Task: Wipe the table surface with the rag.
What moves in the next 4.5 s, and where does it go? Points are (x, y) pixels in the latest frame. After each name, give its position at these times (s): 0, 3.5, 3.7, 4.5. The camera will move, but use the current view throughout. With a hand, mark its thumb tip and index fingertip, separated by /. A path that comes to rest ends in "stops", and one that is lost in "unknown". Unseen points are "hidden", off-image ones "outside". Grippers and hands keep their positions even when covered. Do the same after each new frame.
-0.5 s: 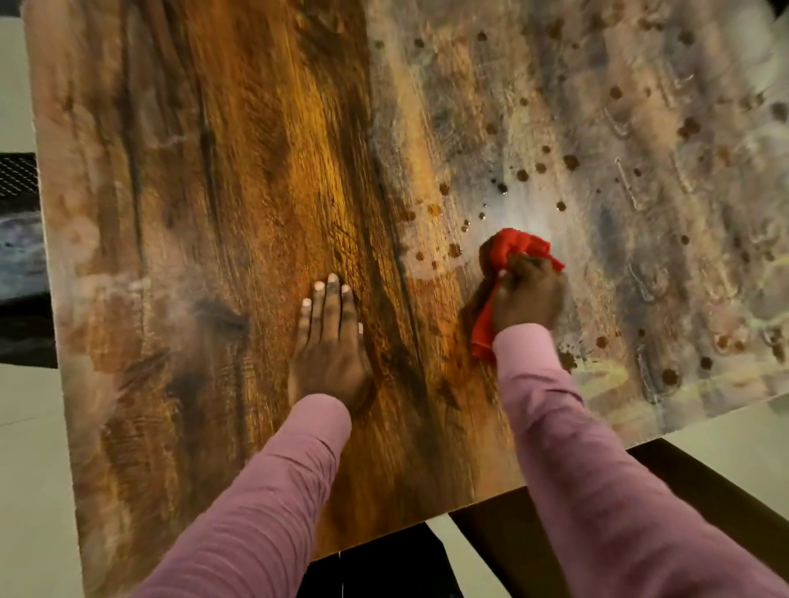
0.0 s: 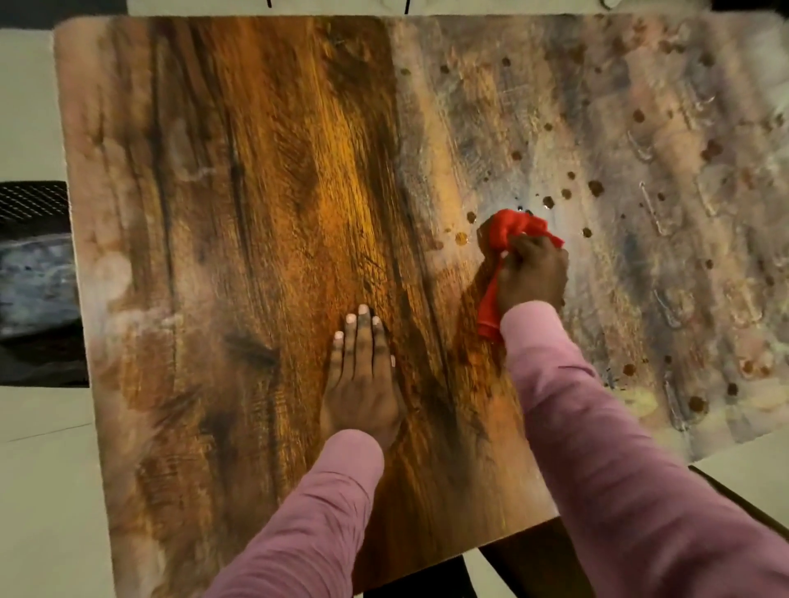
red rag: (510, 254) hidden (434, 50) (456, 68)

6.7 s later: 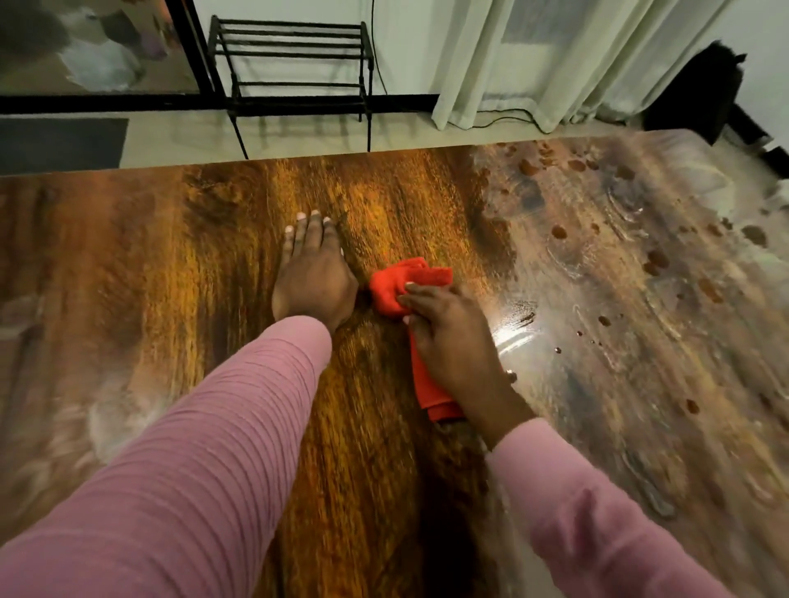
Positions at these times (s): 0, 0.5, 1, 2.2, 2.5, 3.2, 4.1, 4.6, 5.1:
red rag: (417, 318) (433, 381) (441, 426) (470, 572) (582, 552) outside outside outside outside
left hand: (335, 249)/(322, 214) (339, 248)/(323, 216) (347, 250)/(329, 216) (375, 415)/(352, 358) (400, 414)/(361, 359) (403, 420)/(370, 360) outside outside outside
right hand: (414, 315)/(404, 296) (433, 386)/(420, 364) (433, 433)/(423, 410) (465, 588)/(449, 554) (582, 558)/(572, 523) outside outside outside outside

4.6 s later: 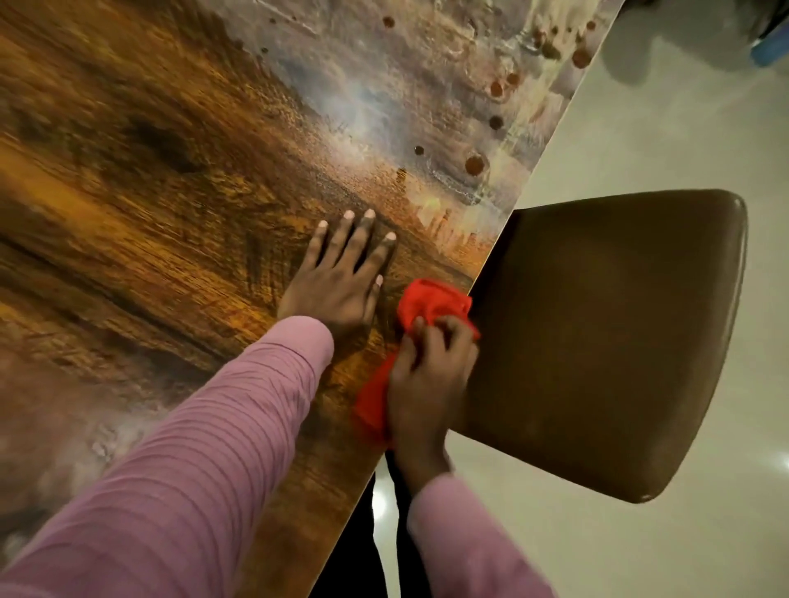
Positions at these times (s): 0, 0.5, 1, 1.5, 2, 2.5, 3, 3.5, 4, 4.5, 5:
red rag: (422, 339) (468, 257) (487, 200) (482, 173) (501, 170) (459, 143) (441, 130) (397, 87) (339, 45) (308, 20) outside
left hand: (377, 277)/(385, 233) (375, 276)/(381, 229) (366, 265)/(366, 214) (369, 227)/(325, 198) (358, 222)/(312, 203) (362, 220)/(314, 203) (362, 219)/(315, 201) (336, 194)/(278, 188) (299, 156)/(250, 135) (299, 156)/(249, 137) (248, 139)/(190, 123)
right hand: (412, 339)/(416, 330) (475, 240)/(479, 231) (491, 196)/(487, 179) (482, 173)/(471, 161) (507, 173)/(493, 159) (464, 136)/(447, 128) (446, 116)/(433, 107) (403, 80)/(389, 77) (336, 47)/(326, 38) (307, 11)/(298, 3) outside

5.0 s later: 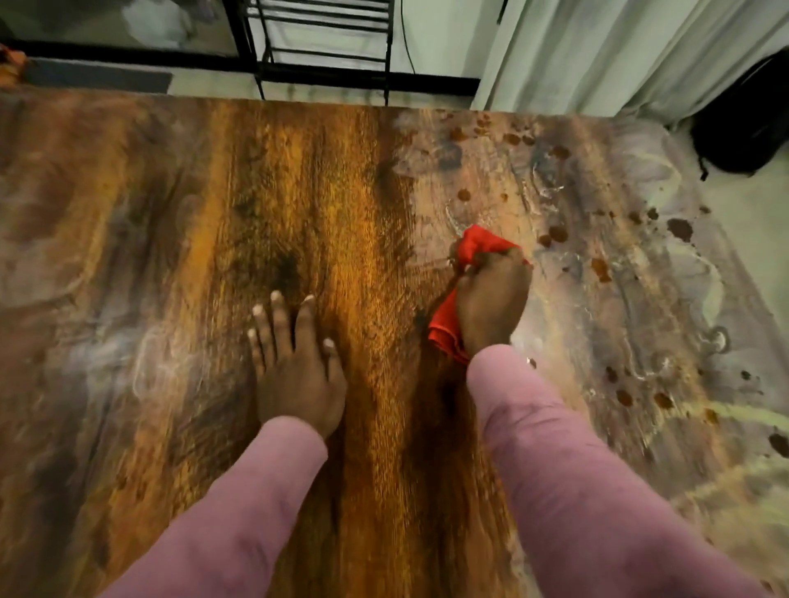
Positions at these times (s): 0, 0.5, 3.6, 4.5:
red rag: (469, 279) (464, 254) (478, 142) (505, 175)
left hand: (323, 335)/(302, 291) (363, 241)/(347, 199) (398, 184)/(367, 164) (482, 185)/(471, 160)
right hand: (476, 269)/(475, 262) (469, 246)/(479, 239) (482, 125)/(480, 117) (507, 157)/(505, 148)

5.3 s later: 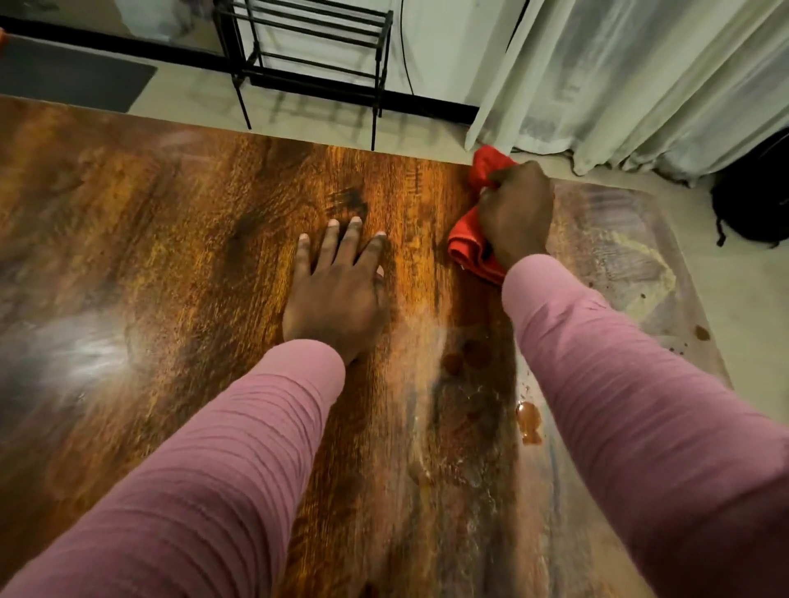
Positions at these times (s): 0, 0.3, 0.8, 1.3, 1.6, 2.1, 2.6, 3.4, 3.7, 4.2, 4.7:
red rag: (483, 207) (429, 237) (411, 276) (412, 325) (456, 321) (458, 370) (468, 431) (379, 572) (381, 589) outside outside
left hand: (377, 265)/(376, 223) (378, 268)/(379, 225) (372, 264)/(365, 222) (374, 272)/(365, 221) (376, 272)/(364, 221) (371, 271)/(365, 223) (366, 276)/(365, 228) (293, 427)/(295, 363) (295, 429)/(297, 366) stops
right hand: (490, 186)/(497, 176) (426, 211)/(426, 195) (408, 252)/(408, 244) (410, 300)/(406, 287) (458, 301)/(460, 289) (463, 347)/(465, 328) (474, 411)/(474, 383) (374, 562)/(372, 518) (371, 577)/(378, 533) outside outside

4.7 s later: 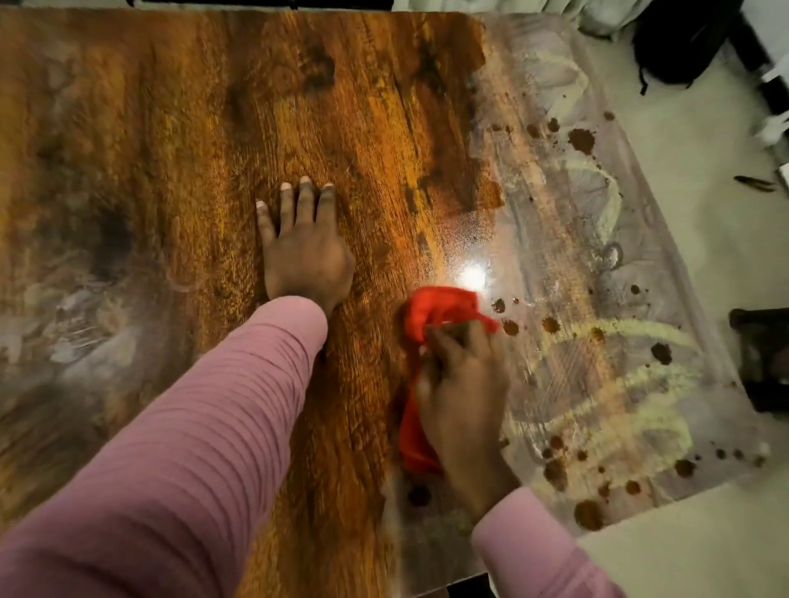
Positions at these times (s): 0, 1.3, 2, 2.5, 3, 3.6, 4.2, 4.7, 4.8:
red rag: (434, 355) (494, 538) (519, 544) (591, 519) (571, 459) (513, 438) (489, 400) (488, 337) (512, 322)
left hand: (333, 230)/(321, 183) (308, 404)/(295, 345) (327, 412)/(322, 349) (412, 397)/(392, 348) (431, 390)/(390, 348) (430, 391)/(394, 347) stops
right hand: (431, 357)/(427, 326) (490, 542)/(481, 508) (522, 547)/(513, 508) (587, 530)/(580, 493) (564, 465)/(562, 442) (510, 446)/(505, 422) (496, 406)/(482, 383) (486, 339)/(476, 322) (521, 320)/(512, 306)

